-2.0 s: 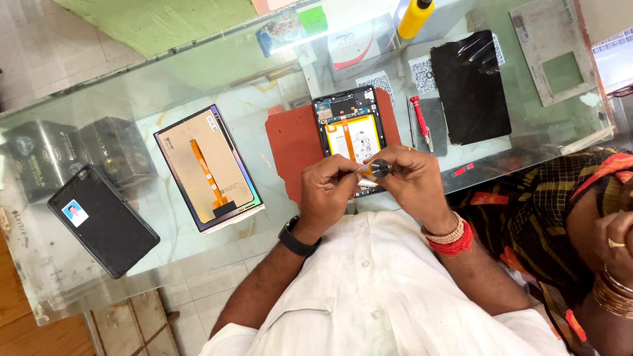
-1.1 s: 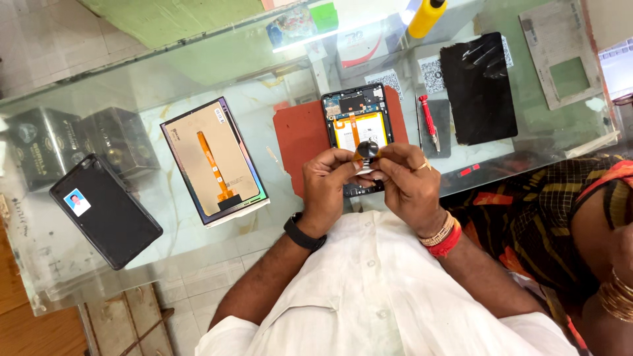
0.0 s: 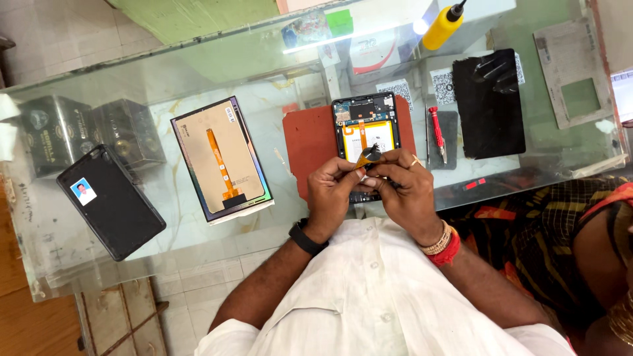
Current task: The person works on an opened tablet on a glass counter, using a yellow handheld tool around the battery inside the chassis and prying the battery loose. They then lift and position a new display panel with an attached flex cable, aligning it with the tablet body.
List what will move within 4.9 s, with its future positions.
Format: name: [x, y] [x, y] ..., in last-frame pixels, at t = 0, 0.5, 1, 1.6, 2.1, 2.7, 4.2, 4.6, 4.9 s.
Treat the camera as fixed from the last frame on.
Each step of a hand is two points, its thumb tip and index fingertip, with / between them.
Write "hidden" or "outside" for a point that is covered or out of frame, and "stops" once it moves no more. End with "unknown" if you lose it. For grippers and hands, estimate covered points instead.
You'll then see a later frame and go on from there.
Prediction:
small yellow glue tube with black nozzle: [366, 160] [348, 191] [372, 180] [350, 186] [349, 191] [343, 210] [366, 201] [372, 204] [379, 201]
left hand: [360, 168]/[361, 171] [343, 188]/[343, 186] [366, 190]/[369, 192] [346, 194]/[353, 195] [342, 202]/[348, 206] [336, 212]/[341, 213] [371, 230]/[353, 217] [376, 227]/[361, 207] [376, 221]/[366, 206]
right hand: [371, 177]/[372, 170] [352, 188]/[355, 166] [377, 190]/[389, 160] [366, 197]/[358, 196] [356, 207]/[358, 201] [346, 215]/[346, 210] [377, 203]/[377, 203] [382, 210]/[388, 193] [375, 208]/[367, 192]

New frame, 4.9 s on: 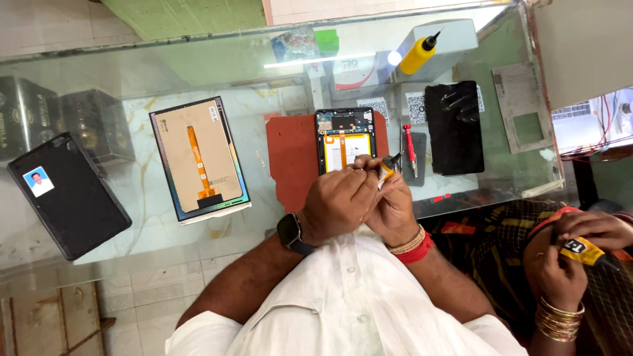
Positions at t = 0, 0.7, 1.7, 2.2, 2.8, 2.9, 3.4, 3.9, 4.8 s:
small yellow glue tube with black nozzle: [386, 171] [386, 170] [397, 140] [346, 110] [330, 97] [329, 96] [328, 95] stops
left hand: [384, 188]/[377, 172] [391, 183]/[376, 176] [354, 185]/[342, 184] [348, 180]/[344, 148] [339, 172]/[337, 146] [341, 173]/[338, 145] [339, 166]/[337, 146] [336, 163]/[334, 151] [341, 166]/[336, 153]
right hand: [379, 181]/[372, 166] [387, 170]/[380, 155] [396, 143]/[396, 132] [352, 109]/[350, 101] [330, 95]/[331, 87] [330, 95]/[331, 87] [330, 94]/[329, 86] [328, 100]/[327, 91] [326, 99]/[326, 89]

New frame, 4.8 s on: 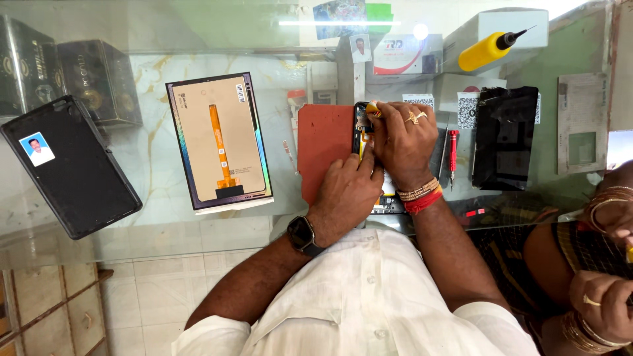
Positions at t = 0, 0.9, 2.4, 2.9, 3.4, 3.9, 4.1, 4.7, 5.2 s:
small yellow glue tube with black nozzle: [373, 109] [373, 109] [384, 98] [395, 92] [421, 96] [400, 94] [396, 94] [461, 62] [426, 96]
left hand: [374, 185]/[371, 170] [368, 178]/[368, 169] [371, 177]/[373, 145] [378, 174]/[377, 141] [382, 173]/[378, 141] [382, 173]/[380, 141] [383, 172]/[380, 140] [381, 176]/[378, 144] [383, 177]/[381, 146]
right hand: [374, 113]/[377, 103] [370, 113]/[378, 103] [380, 101]/[388, 94] [391, 95]/[400, 86] [416, 101]/[428, 94] [395, 99]/[407, 90] [391, 97]/[402, 91] [454, 58]/[466, 56] [420, 99]/[434, 93]

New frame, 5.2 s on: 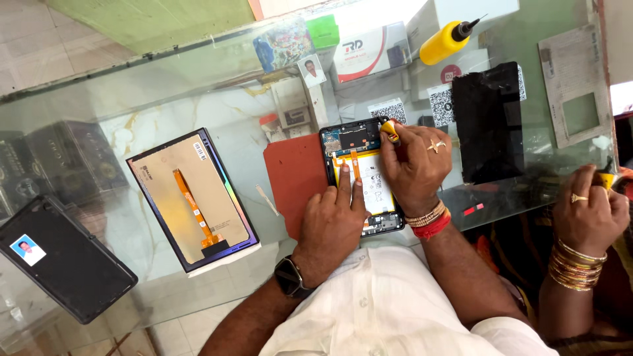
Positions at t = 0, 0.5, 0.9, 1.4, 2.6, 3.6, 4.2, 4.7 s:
small yellow glue tube with black nozzle: [389, 130] [379, 135] [376, 135] [369, 137] [377, 133] [382, 132] [391, 128] [395, 124]
left hand: [365, 212]/[357, 181] [366, 213]/[357, 181] [366, 213]/[356, 181] [364, 214]/[355, 183] [365, 210]/[357, 181] [367, 211]/[358, 182] [353, 201]/[347, 187] [348, 201]/[343, 190]
right hand: [384, 132]/[395, 127] [375, 139]/[384, 133] [372, 140]/[382, 133] [363, 141]/[373, 133] [371, 132]/[381, 126] [375, 134]/[384, 123] [398, 139]/[398, 142] [405, 137]/[406, 142]

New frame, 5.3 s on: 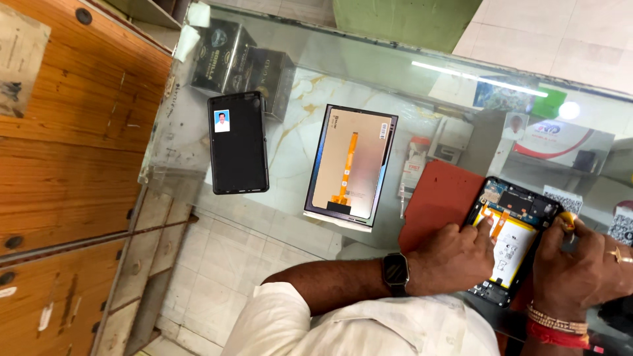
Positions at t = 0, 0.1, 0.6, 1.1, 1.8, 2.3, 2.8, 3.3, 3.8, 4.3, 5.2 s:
small yellow glue tube with black nozzle: [568, 221] [566, 218] [550, 204] [389, 165] [380, 168] [375, 174] [410, 176] [427, 181] [413, 201] [458, 233] [523, 314]
display panel with orange flex cable: [350, 165] [350, 165] [350, 165] [342, 156] [342, 162] [338, 174] [327, 171] [340, 152] [337, 168] [334, 173] [322, 179]
left hand: [483, 248]/[473, 239] [477, 247]/[471, 235] [435, 229]/[435, 215] [318, 143]/[301, 116] [311, 141]/[302, 124] [314, 149]/[310, 143] [295, 147]/[293, 143] [299, 179]/[299, 164] [316, 203]/[320, 187] [309, 212]/[314, 197] [297, 159]/[304, 153]
right hand: [568, 235]/[568, 240] [567, 232]/[568, 240] [541, 217]/[549, 213] [396, 169]/[391, 165] [384, 169]/[376, 168] [379, 174]/[370, 173] [418, 179]/[404, 173] [437, 191]/[423, 176] [424, 210]/[411, 193] [473, 243]/[454, 230] [535, 325]/[525, 306]

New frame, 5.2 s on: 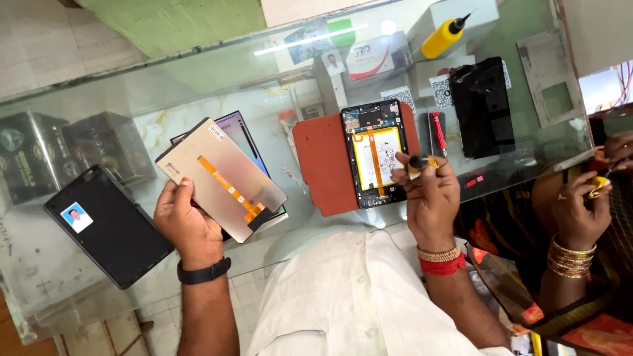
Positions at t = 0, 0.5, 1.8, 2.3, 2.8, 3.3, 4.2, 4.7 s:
small yellow glue tube with black nozzle: [422, 164] [427, 134] [416, 100] [418, 100] [421, 97] [423, 116] [439, 114] [423, 112]
display panel with orange flex cable: [222, 180] [220, 173] [223, 162] [228, 156] [235, 160] stops
opened tablet chassis with battery: [376, 153] [376, 153] [376, 153] [376, 153] [376, 153] [376, 153] [392, 153] [384, 156]
left hand: [185, 178]/[187, 168] [187, 167]/[190, 159] [218, 156]/[183, 146] [219, 150]/[188, 135] [221, 144]/[191, 128] [356, 157]/[337, 131] [369, 136]/[360, 119] [360, 145]/[348, 128]
right hand: [432, 165]/[420, 159] [429, 135]/[427, 132] [413, 101]/[418, 95] [421, 104]/[423, 102] [423, 100]/[424, 96] [422, 115]/[425, 109] [443, 116]/[439, 112] [429, 112]/[423, 109]

